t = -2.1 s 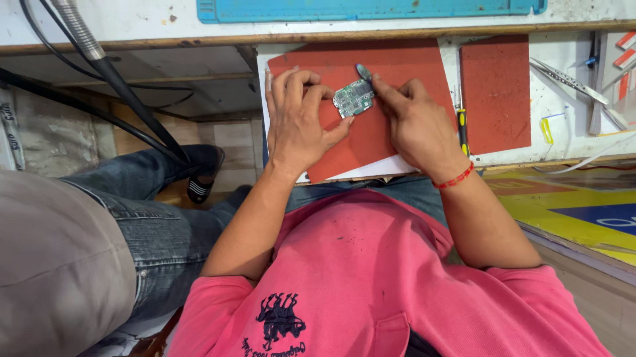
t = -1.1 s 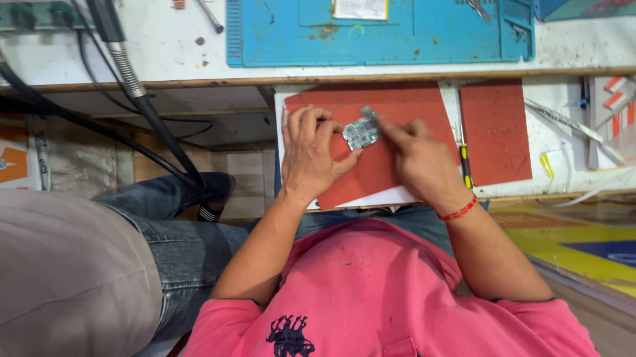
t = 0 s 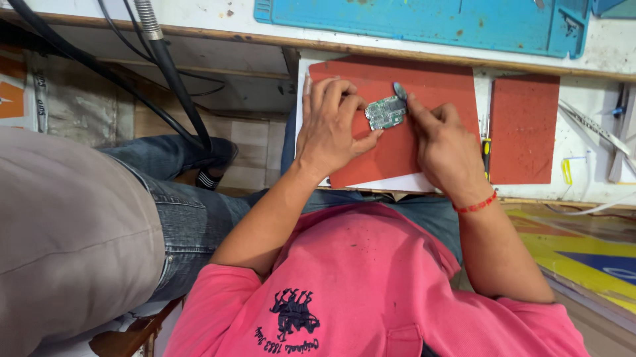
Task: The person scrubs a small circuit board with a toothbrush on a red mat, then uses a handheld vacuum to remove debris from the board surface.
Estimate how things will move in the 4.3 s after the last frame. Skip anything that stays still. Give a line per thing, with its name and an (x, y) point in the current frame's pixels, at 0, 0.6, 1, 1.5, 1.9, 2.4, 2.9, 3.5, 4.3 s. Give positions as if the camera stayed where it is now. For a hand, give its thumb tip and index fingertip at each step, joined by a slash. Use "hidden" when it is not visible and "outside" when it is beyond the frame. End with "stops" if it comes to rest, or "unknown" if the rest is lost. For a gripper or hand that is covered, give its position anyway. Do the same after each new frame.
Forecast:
purple and grey toothbrush: (402, 94) (387, 115) (406, 88) (403, 90) (388, 124) (381, 115) (383, 115) (409, 91) (397, 98)
left hand: (376, 136)/(361, 109) (378, 134)/(362, 108) (380, 133)/(365, 106) (381, 133)/(367, 107) (379, 131)/(367, 98) (379, 135)/(369, 101) stops
right hand: (414, 139)/(400, 111) (415, 138)/(399, 111) (419, 135)/(403, 108) (419, 141)/(401, 109) (411, 156)/(392, 116) (413, 142)/(396, 108) (415, 135)/(400, 105) (420, 142)/(404, 110) (419, 137)/(403, 108)

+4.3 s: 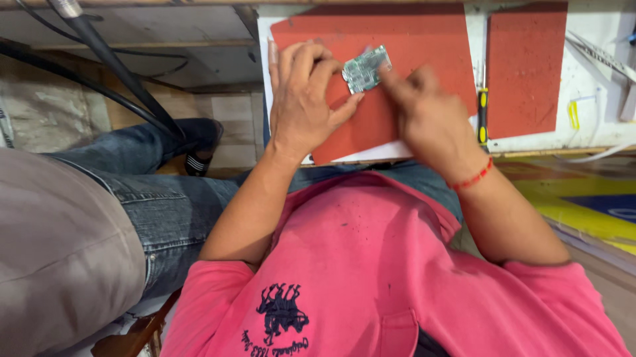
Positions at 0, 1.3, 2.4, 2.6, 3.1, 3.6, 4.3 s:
small green circuit board: (366, 69) (370, 73) (369, 78) stops
purple and grey toothbrush: (374, 61) (365, 81) (358, 93) (368, 83) (381, 58) (370, 74) (370, 81)

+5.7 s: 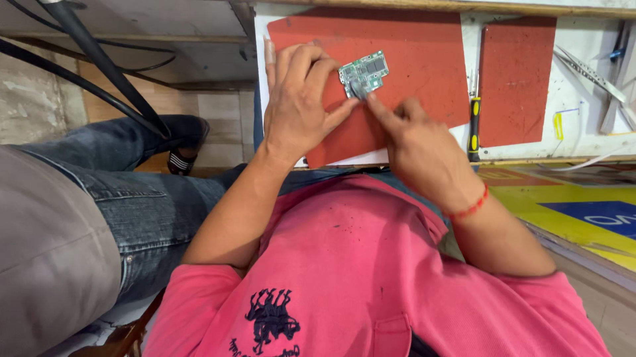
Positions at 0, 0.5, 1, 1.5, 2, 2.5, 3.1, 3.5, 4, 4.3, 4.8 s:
purple and grey toothbrush: (362, 92) (358, 74) (385, 57) (382, 60) (368, 79) (369, 91) (378, 90) (389, 67) (379, 70) (376, 73) (378, 60)
right hand: (395, 136)/(372, 102) (384, 129)/(363, 94) (402, 114)/(384, 80) (401, 117)/(384, 85) (403, 130)/(380, 92) (405, 113)/(385, 84) (414, 115)/(389, 93) (414, 108)/(392, 77) (401, 121)/(379, 86) (399, 113)/(381, 81) (398, 113)/(380, 80)

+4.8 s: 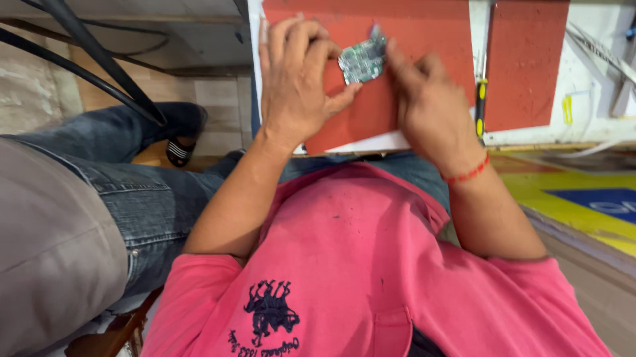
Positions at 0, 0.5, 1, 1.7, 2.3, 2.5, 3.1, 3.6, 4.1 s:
purple and grey toothbrush: (380, 38) (381, 41) (385, 35) (364, 69) (369, 41) (386, 41) (381, 61) (379, 60) (367, 68)

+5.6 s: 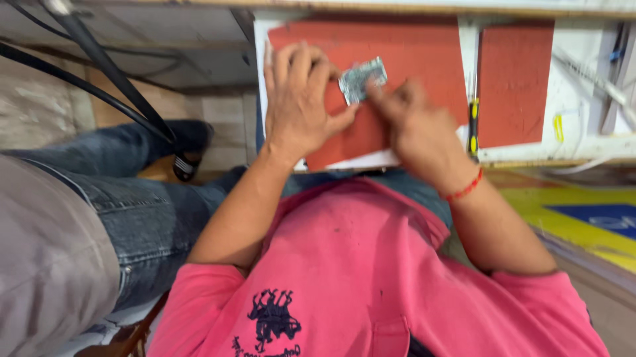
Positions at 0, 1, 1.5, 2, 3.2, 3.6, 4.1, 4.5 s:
purple and grey toothbrush: (364, 82) (373, 48) (380, 57) (374, 52) (359, 77) (375, 58) (364, 63) (355, 72)
left hand: (350, 110)/(332, 80) (351, 102)/(332, 74) (354, 109)/(333, 76) (351, 107)/(332, 77) (351, 98)/(337, 69) (352, 102)/(335, 69) (348, 102)/(331, 72) (349, 106)/(332, 67)
right hand: (394, 114)/(373, 79) (397, 107)/(375, 72) (397, 109)/(378, 74) (391, 104)/(374, 71) (396, 105)/(371, 70) (401, 109)/(380, 74) (398, 112)/(375, 78) (383, 122)/(365, 82)

